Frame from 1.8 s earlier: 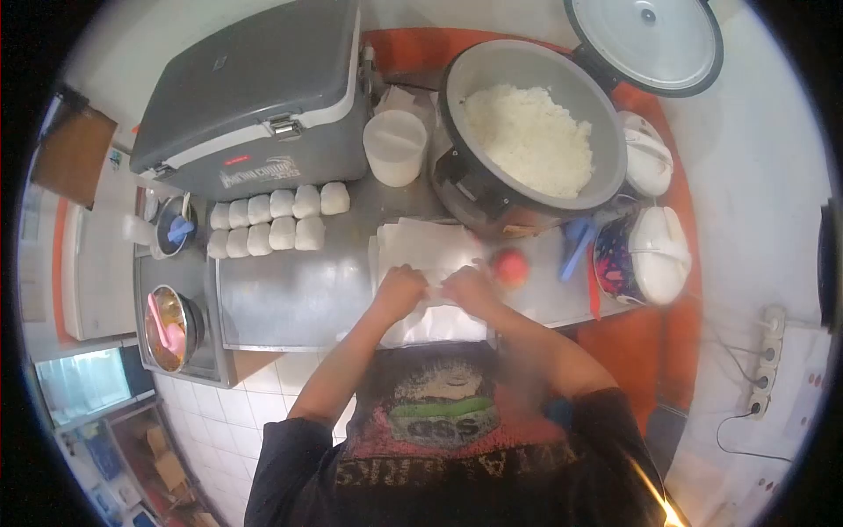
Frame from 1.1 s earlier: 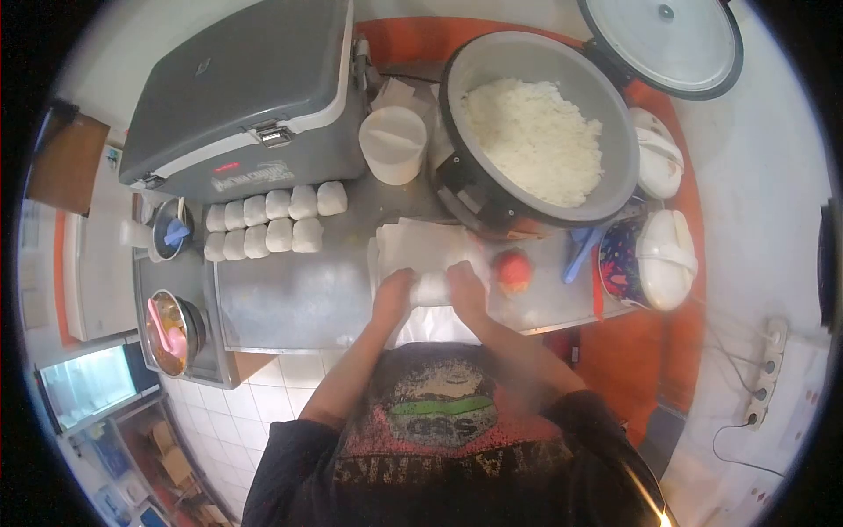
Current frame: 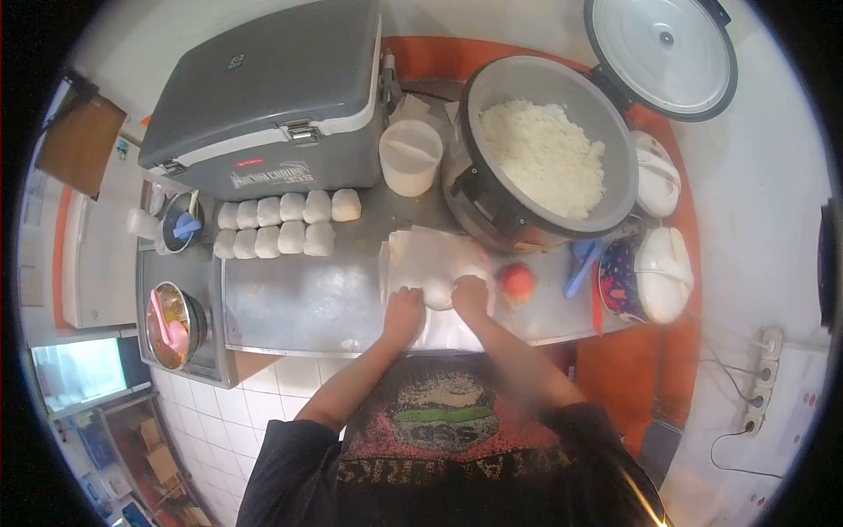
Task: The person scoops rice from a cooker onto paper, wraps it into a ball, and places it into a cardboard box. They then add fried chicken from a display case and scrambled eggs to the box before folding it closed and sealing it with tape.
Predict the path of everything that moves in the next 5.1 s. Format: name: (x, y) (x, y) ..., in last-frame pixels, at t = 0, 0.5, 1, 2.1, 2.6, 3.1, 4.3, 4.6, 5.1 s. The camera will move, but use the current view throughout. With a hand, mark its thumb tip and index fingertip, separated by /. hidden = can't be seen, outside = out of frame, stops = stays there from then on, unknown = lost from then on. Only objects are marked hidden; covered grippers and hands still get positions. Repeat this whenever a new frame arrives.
blue plastic rice scoop: (584, 262) (584, 262) (584, 262) (584, 262) (584, 262) (587, 258) (589, 126) (578, 164) (541, 152)
paper-wrapped rice ball: (439, 294) (423, 281) (367, 239) (347, 239) stops
left hand: (419, 303)/(420, 296) (410, 302)/(414, 294) (362, 261)/(363, 250) (359, 259)/(347, 252) (407, 222)/(406, 218) (423, 216)/(419, 200) (484, 185)/(475, 157) (479, 190)/(471, 172) (480, 192)/(475, 174)
right hand: (451, 287)/(458, 285) (411, 292)/(437, 268) (347, 246)/(375, 225) (437, 254)/(432, 249) (545, 309)/(545, 305) (567, 278)/(588, 276) (605, 130)/(605, 119) (598, 171)/(599, 170) (570, 163)/(543, 145)

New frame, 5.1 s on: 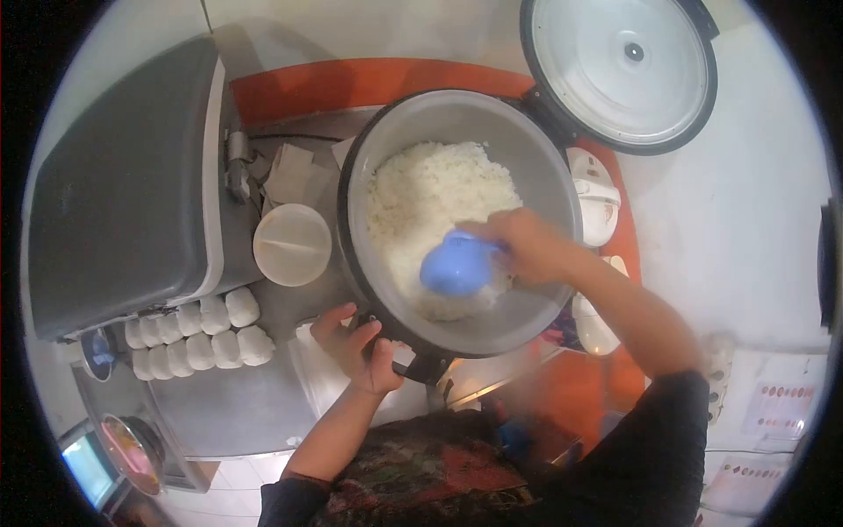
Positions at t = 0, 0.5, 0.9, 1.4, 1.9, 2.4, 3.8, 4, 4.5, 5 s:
blue plastic rice scoop: (460, 263) (458, 219) (454, 295) (425, 257) (453, 398) (365, 383) (501, 329) stops
paper-wrapped rice ball: hidden hidden hidden (403, 248) (443, 389) hidden (368, 392) (369, 387) (360, 393) (360, 389)
left hand: (384, 346)/(373, 325) (385, 347)/(376, 323) (388, 346)/(379, 326) (385, 345)/(376, 316) (354, 405)/(342, 364) (351, 417)/(329, 371) (349, 374)/(349, 371) (345, 397)/(348, 393) (330, 401)/(333, 393) (346, 416)/(337, 408)
right hand: (499, 253)/(461, 233) (489, 228)/(481, 211) (490, 292)/(478, 284) (442, 285)/(439, 286) (470, 432)/(461, 422) (398, 403)/(377, 382) (388, 378)/(374, 366) (401, 359)/(397, 357) (395, 410)/(370, 388) (395, 412)/(377, 394)

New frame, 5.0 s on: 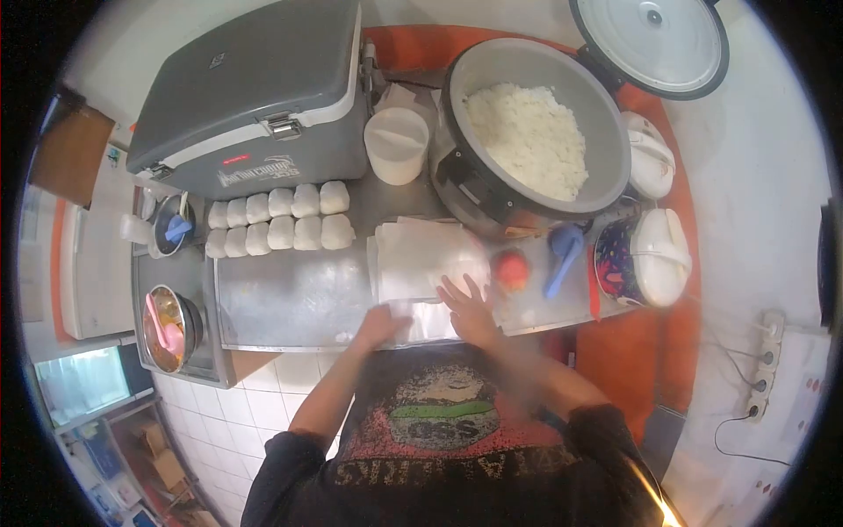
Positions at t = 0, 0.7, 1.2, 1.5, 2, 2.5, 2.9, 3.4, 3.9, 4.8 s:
paper-wrapped rice ball: (425, 289) (437, 287) (432, 277) (429, 277) (430, 282) (431, 277) (423, 274) (385, 253) (364, 188) (362, 193)
stack of white wrapping papers: (428, 263) (428, 263) (428, 263) (428, 263) (428, 263) (428, 263) (428, 263) (428, 263) (428, 263) (426, 285)
left hand: (404, 319)/(397, 313) (427, 290)/(422, 290) (406, 267)/(407, 267) (407, 272)/(408, 270) (400, 295)/(409, 285) (407, 268)/(408, 266) (407, 292)/(411, 280) (376, 278)/(381, 268) (295, 363)/(285, 353) (383, 292)/(377, 267)
right hand: (454, 314)/(442, 289) (452, 286)/(452, 286) (463, 268)/(461, 266) (453, 271)/(454, 265) (464, 291)/(457, 275) (450, 263)/(455, 261) (412, 278)/(437, 261) (368, 269)/(382, 238) (347, 191)/(374, 177) (562, 279)/(579, 279)

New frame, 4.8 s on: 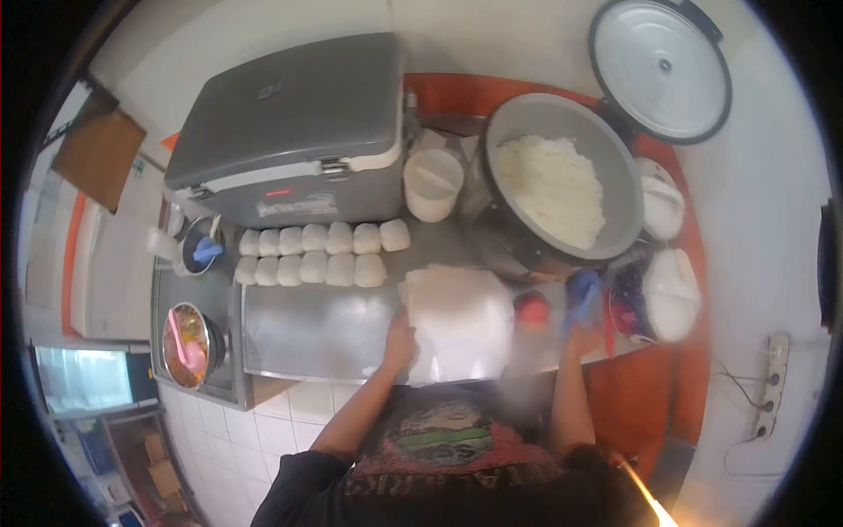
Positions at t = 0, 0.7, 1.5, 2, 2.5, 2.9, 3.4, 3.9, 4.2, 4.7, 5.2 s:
blue plastic rice scoop: (582, 295) (600, 285) (544, 165) (539, 190) (522, 196) (536, 201) (553, 154) (495, 323) (472, 328) (526, 321) (588, 291)
paper-wrapped rice ball: hidden hidden hidden hidden (506, 207) (518, 212) (539, 144) (478, 323) (475, 326) stops
stack of white wrapping papers: (457, 324) (466, 331) (478, 322) stops
left hand: (412, 330)/(407, 306) (421, 334)/(412, 312) (517, 207)/(514, 172) (519, 200)/(512, 170) (518, 202)/(513, 172) (520, 199)/(507, 170) (495, 239)/(477, 207) (440, 355)/(444, 304) (439, 358)/(439, 306) (447, 313)/(451, 290) (469, 294)/(468, 289)
right hand: (579, 320)/(595, 319) (592, 299)/(604, 298) (552, 174)/(556, 174) (562, 192)/(547, 176) (539, 209)/(542, 206) (558, 214)/(556, 210) (556, 179)/(553, 180) (501, 339)/(499, 317) (494, 354)/(481, 332) (534, 354)/(546, 325) (582, 313)/(594, 298)

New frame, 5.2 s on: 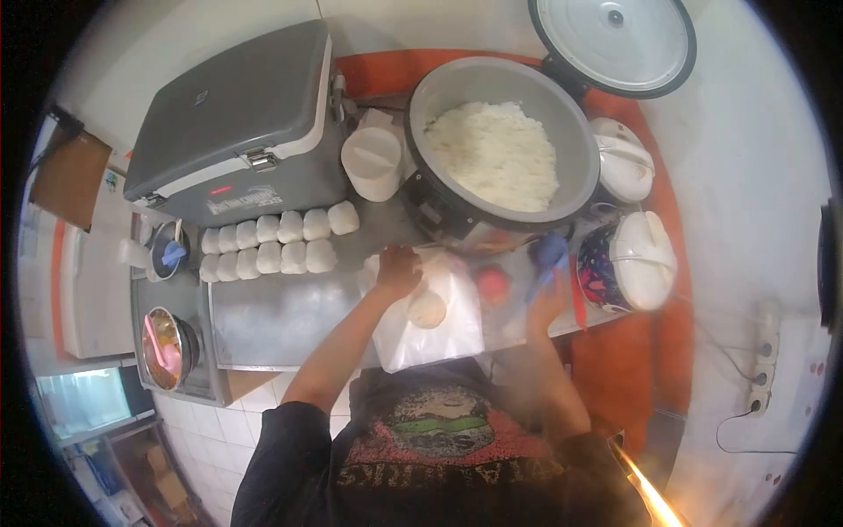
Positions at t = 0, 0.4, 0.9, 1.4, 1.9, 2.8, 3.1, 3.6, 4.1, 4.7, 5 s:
paper-wrapped rice ball: (427, 308) (423, 309) (418, 309) (416, 313) (430, 309) (423, 308) (424, 308) (426, 306) (410, 297) (346, 241) (344, 251)
left hand: (417, 271)/(417, 266) (414, 330)/(417, 323) (374, 309)/(379, 294) (415, 347)/(417, 357) (419, 321)/(418, 317) (398, 311)/(403, 301) (393, 314)/(401, 307) (403, 314)/(406, 307) (393, 321)/(399, 309) (324, 347)/(307, 332) (343, 338)/(331, 321)
right hand: (543, 283)/(555, 267) (441, 307)/(429, 295) (454, 339)/(432, 311) (439, 341)/(432, 317) (442, 315)/(443, 314) (449, 316)/(442, 304) (453, 321)/(447, 308) (438, 303)/(449, 303) (397, 308)/(421, 281) (331, 245)/(359, 224) (345, 242)/(357, 234)

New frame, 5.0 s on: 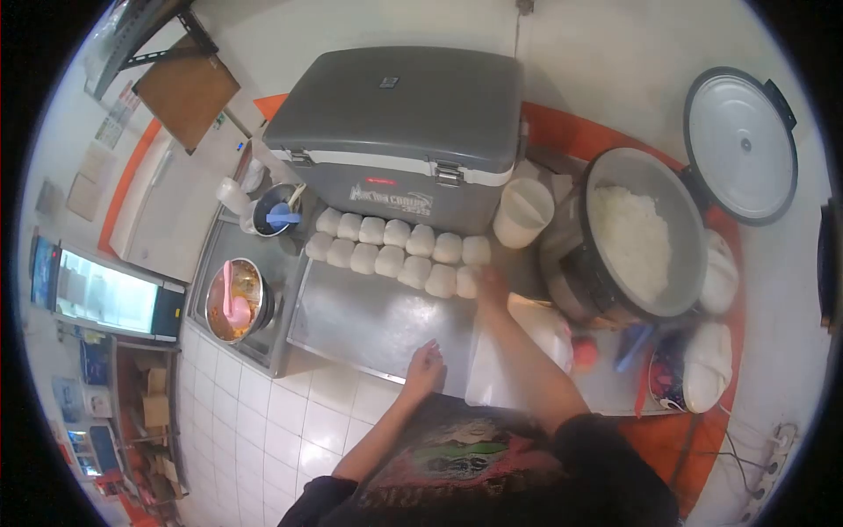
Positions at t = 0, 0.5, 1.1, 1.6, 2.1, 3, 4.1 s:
blue plastic rice scoop: (634, 345) (636, 347) (650, 339) (666, 209) (596, 236) (622, 231) (653, 254)
stack of white wrapping papers: (516, 356) (513, 355) (531, 365) (538, 365) stops
left hand: (440, 362)/(433, 342) (474, 352)/(474, 334) (485, 354)/(479, 331) (612, 257)/(612, 227) (615, 234)/(606, 208) (619, 237)/(608, 210) (561, 303)/(558, 272)
right hand: (474, 275)/(484, 271) (624, 360)/(641, 362) (638, 359)/(645, 353) (687, 228)/(693, 207) (616, 245)/(615, 242) (635, 247)/(635, 238) (665, 287)/(661, 282)

